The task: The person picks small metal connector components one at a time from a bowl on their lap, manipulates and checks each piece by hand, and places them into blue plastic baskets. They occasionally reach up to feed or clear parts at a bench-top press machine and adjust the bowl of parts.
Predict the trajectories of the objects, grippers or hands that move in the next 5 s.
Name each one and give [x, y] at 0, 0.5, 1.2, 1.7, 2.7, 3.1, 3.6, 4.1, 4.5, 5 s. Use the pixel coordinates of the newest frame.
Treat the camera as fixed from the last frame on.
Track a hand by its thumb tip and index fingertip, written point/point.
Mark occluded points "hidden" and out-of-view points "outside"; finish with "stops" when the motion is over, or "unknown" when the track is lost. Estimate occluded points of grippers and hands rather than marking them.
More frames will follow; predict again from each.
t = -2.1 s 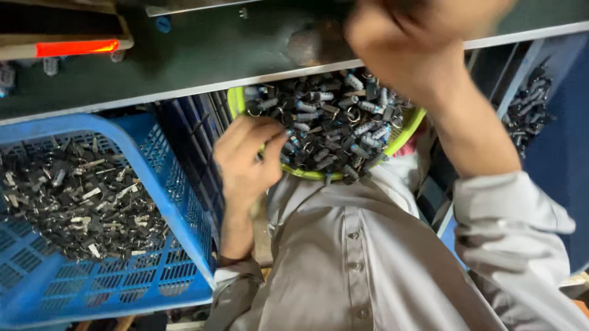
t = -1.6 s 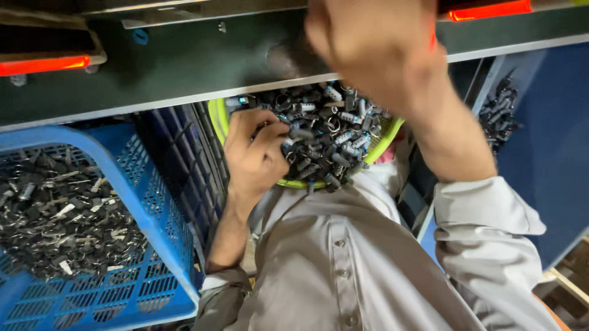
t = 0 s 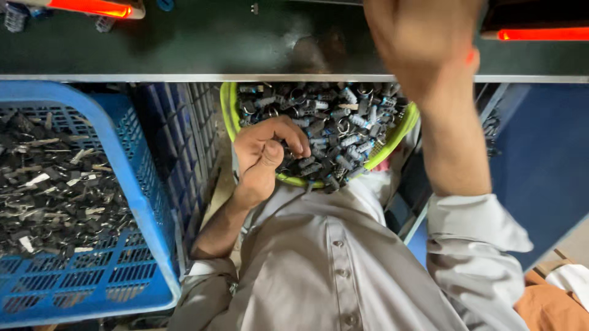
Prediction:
grey lock cylinder with blue cap: hidden [326, 137] [385, 49] hidden hidden hidden hidden hidden hidden hidden
grey lock cylinder with blue cap: hidden hidden hidden hidden [327, 105] [328, 50] outside hidden hidden hidden
grey lock cylinder with blue cap: hidden hidden hidden hidden hidden hidden [289, 126] [303, 118] [350, 74] hidden
left hand: [271, 152]/[297, 152] [310, 140]/[306, 130] [278, 160]/[276, 145] [284, 131]/[297, 122] [280, 156]/[282, 152] [256, 136]/[262, 125] [263, 152]/[270, 145] [281, 132]/[287, 125] [135, 202]/[146, 169] [286, 151]/[285, 142]
right hand: [393, 10]/[390, 8] [333, 136]/[338, 131] [371, 42]/[385, 42] outside [329, 103]/[335, 92] outside [298, 123]/[296, 91] [308, 120]/[316, 107] [348, 73]/[357, 65] unknown

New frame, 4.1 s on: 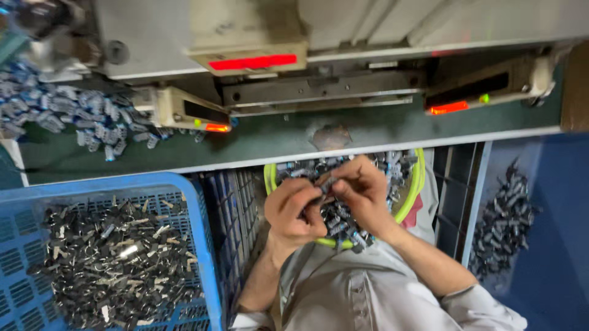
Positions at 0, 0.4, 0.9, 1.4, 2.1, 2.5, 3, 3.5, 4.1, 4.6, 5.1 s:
grey lock cylinder with blue cap: [328, 185] [356, 150] hidden hidden hidden hidden hidden hidden hidden hidden hidden
grey lock cylinder with blue cap: hidden hidden hidden hidden [360, 199] [361, 192] [369, 116] hidden hidden hidden hidden
black-headed metal key: hidden hidden hidden hidden hidden [342, 200] [307, 192] hidden hidden hidden hidden
left hand: [312, 196]/[315, 189] [210, 251]/[220, 225] [317, 212]/[316, 204] [346, 187]/[360, 164] [355, 210]/[344, 191] [349, 201]/[345, 192] [306, 193]/[308, 192] [293, 214]/[310, 214] [321, 200]/[327, 195] [271, 217]/[281, 200] [328, 178]/[321, 174]
right hand: [332, 188]/[338, 177] [356, 150]/[360, 143] unknown

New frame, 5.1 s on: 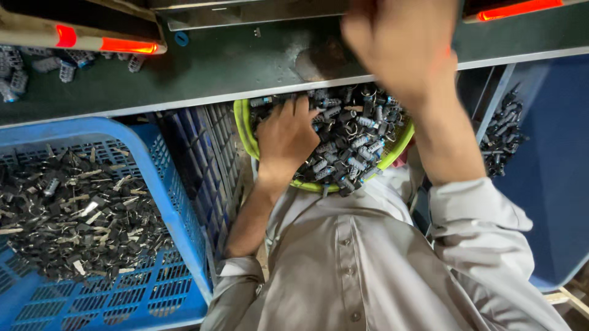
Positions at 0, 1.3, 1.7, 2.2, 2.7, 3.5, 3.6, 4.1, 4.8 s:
grey lock cylinder with blue cap: hidden [333, 127] [367, 25] hidden hidden hidden hidden hidden hidden
grey lock cylinder with blue cap: hidden hidden hidden hidden hidden hidden hidden [327, 152] [349, 132]
black-headed metal key: hidden [306, 138] [294, 140] hidden hidden hidden hidden hidden hidden
left hand: [312, 110]/[303, 105] [317, 137]/[309, 136] [279, 133]/[288, 134] [278, 152]/[286, 148] [303, 130]/[299, 122] [319, 132]/[313, 125] [323, 133]/[316, 126] [309, 155]/[302, 149] [305, 180]/[300, 174]
right hand: [365, 4]/[367, 4] [338, 120]/[356, 109] [365, 27]/[402, 13] [364, 22]/outside [319, 143]/[313, 126] outside outside [364, 206]/[350, 133] [341, 132]/[359, 117]

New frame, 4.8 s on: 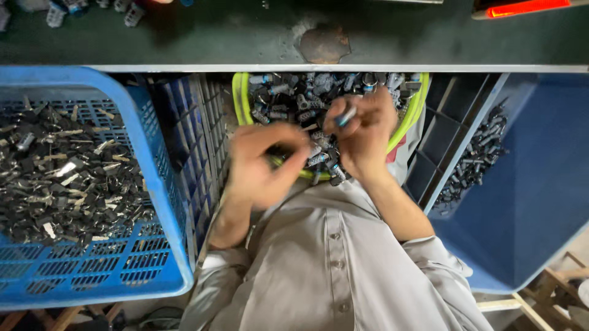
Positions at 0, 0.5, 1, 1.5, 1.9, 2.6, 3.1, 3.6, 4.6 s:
grey lock cylinder with blue cap: hidden hidden hidden [339, 117] [344, 117] outside hidden hidden hidden
left hand: [298, 157]/[295, 149] [319, 132]/[322, 123] [337, 132]/[349, 115] [314, 125]/[309, 117] [328, 127]/[325, 111] [312, 124]/[303, 104] [298, 124]/[283, 102] [294, 129]/[297, 120] [256, 134]/[277, 145]

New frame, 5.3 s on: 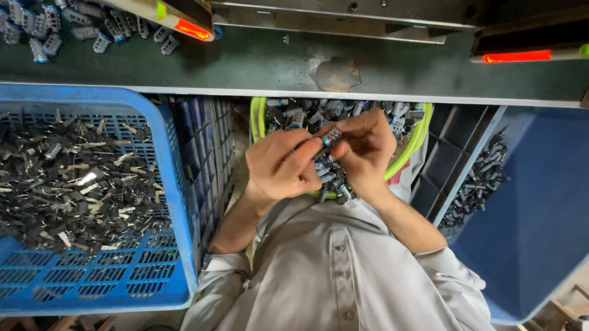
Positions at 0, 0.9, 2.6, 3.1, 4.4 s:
left hand: [309, 151]/[316, 138] [287, 163]/[286, 170] [344, 138]/[348, 132] [349, 154]/[343, 139] [297, 163]/[305, 163]
right hand: [335, 139]/[347, 127] [393, 48]/[385, 46] [383, 53]/[380, 53] [366, 138]/[370, 136] [366, 94]/[360, 77]

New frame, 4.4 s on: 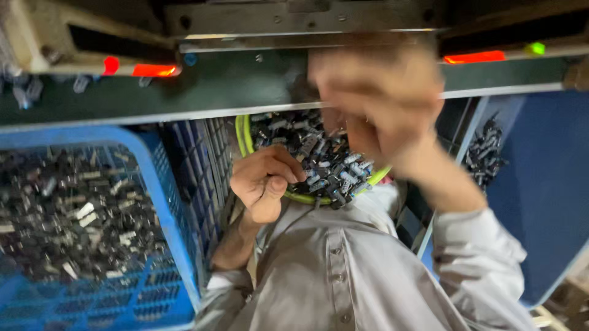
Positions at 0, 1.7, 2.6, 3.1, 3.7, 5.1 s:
grey lock cylinder with blue cap: hidden hidden hidden [301, 138] [323, 87] hidden
black-headed metal key: hidden hidden hidden [283, 146] [298, 148] hidden
left hand: [281, 179]/[291, 175] [307, 147]/[309, 138] [119, 233]/[140, 210] [286, 143]/[284, 139] [299, 145]/[294, 142] [302, 169]/[310, 165]
right hand: [338, 104]/[330, 89] [355, 48]/[348, 48] [305, 141]/[296, 127] [303, 135]/[300, 125] [320, 75]/[334, 69] [305, 139]/[293, 127]

